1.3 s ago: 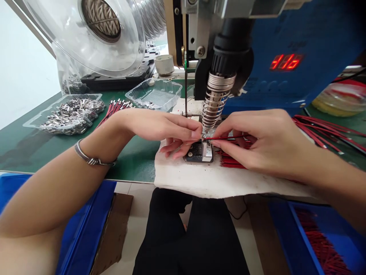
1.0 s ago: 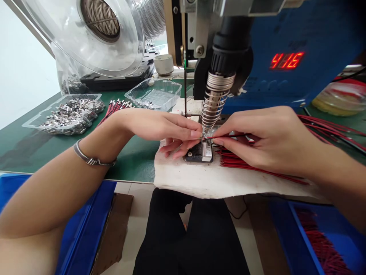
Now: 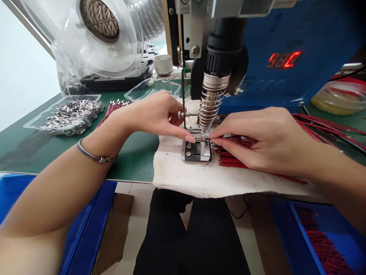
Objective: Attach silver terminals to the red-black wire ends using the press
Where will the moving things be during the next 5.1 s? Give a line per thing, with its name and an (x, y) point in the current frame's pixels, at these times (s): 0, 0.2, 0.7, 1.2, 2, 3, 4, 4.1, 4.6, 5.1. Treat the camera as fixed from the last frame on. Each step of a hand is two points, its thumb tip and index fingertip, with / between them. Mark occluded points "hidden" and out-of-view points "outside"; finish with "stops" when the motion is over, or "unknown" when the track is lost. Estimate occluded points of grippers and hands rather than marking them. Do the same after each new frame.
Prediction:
right hand: (217, 138)/(210, 149) (216, 138)/(210, 150) (213, 139)/(211, 148) (207, 136)/(211, 146) (207, 137)/(211, 147) (208, 139)/(212, 148) (206, 139)/(212, 147) (207, 138)/(212, 147) (215, 139)/(209, 146) (215, 138)/(211, 151)

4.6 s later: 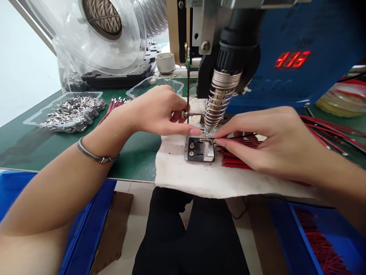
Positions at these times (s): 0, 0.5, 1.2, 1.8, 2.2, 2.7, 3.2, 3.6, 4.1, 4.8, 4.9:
red-black wire with silver terminal: (237, 137) (238, 138) (238, 139) (238, 139) (239, 139) (239, 140) (239, 140) (238, 138) (235, 137) (239, 143) (248, 148)
left hand: (202, 138)/(172, 125) (202, 137)/(173, 125) (199, 134)/(173, 126) (201, 133)/(172, 125) (199, 134)/(173, 125) (196, 129)/(171, 125) (195, 127)/(173, 124) (195, 127)/(173, 123) (195, 126)/(173, 123) (188, 131)/(171, 136) (201, 151)/(194, 157)
right hand: (219, 139)/(212, 146) (219, 138)/(215, 151) (221, 136)/(214, 148) (221, 136)/(216, 148) (219, 138)/(215, 148) (221, 137)/(215, 147) (223, 136)/(214, 149) (221, 135)/(213, 147) (219, 138)/(213, 145) (224, 139)/(229, 155) (235, 142)/(248, 165)

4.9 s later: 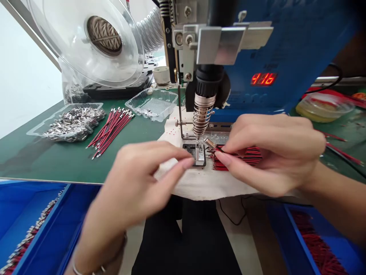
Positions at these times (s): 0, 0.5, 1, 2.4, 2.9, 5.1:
red-black wire with silver terminal: (228, 153) (207, 188) (128, 132) hidden hidden hidden
left hand: (191, 156)/(187, 162) (209, 185)/(214, 209) (125, 142)/(120, 156) (125, 126)/(116, 134) (126, 131)/(120, 139) (120, 138)/(111, 143)
right hand: (218, 148)/(229, 168) (229, 156)/(227, 166) (213, 150)/(209, 154) unknown

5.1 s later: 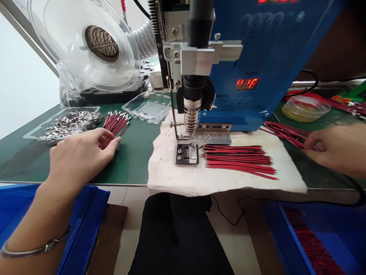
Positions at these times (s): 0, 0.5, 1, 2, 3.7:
left hand: (117, 140)/(108, 145) (119, 140)/(110, 144) (118, 141)/(109, 147) (115, 128)/(102, 131) (85, 162)/(71, 163)

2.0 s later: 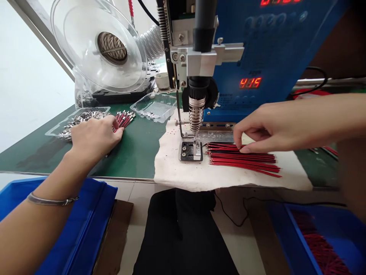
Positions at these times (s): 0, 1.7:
left hand: (124, 126)/(112, 130) (97, 157)/(85, 158)
right hand: (240, 149)/(251, 150) (225, 152)/(236, 152)

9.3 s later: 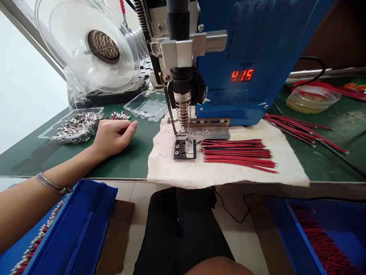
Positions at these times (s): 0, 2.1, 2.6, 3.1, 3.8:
small silver terminal: hidden hidden (91, 111) (155, 166) (167, 155)
left hand: (135, 125)/(122, 139) (89, 124)/(87, 120) (96, 113)/(83, 116) (156, 154)/(150, 149) (165, 163)/(160, 163)

